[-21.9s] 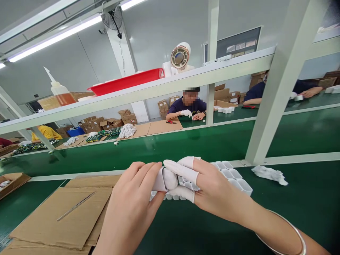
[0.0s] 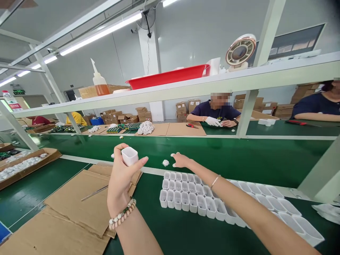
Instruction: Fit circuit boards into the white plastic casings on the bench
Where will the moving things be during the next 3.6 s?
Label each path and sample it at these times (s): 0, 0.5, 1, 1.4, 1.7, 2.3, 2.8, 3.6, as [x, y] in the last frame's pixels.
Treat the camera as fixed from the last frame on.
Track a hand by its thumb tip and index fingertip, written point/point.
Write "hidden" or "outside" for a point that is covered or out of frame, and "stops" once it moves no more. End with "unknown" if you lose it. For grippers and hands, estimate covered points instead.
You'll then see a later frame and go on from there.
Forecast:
white plastic casing: [130, 156] [151, 173] [178, 184] [179, 183] [178, 182] [181, 180] stops
left hand: [145, 157]/[129, 148] [158, 188]/[151, 171] [186, 188]/[190, 175] [188, 184]/[199, 174] [186, 185]/[198, 174] [183, 184]/[197, 172] [182, 183]/[193, 172] [187, 183]/[196, 172]
right hand: [171, 162]/[172, 158] [173, 167]/[172, 161] [224, 197]/[231, 175] [235, 202]/[245, 181] [235, 202]/[244, 181] [232, 197]/[234, 176] [231, 197]/[233, 175] [224, 190]/[220, 176]

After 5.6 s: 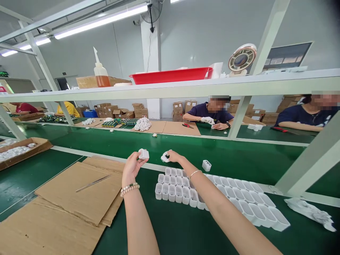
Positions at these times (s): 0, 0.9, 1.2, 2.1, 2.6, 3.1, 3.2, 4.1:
white plastic casing: [143, 154] [193, 169] [195, 173] [193, 168] [195, 170] [194, 169] [194, 169] [199, 166]
circuit board with white padding: hidden [242, 169] [230, 178] [223, 172] [219, 175] [218, 174] [218, 174] [218, 169]
left hand: [142, 153]/[140, 154] [193, 168]/[195, 165] [195, 169]/[198, 170] [194, 163]/[197, 166] [198, 164]/[200, 168] [197, 163]/[199, 167] [196, 163]/[199, 167] [202, 162]/[206, 167]

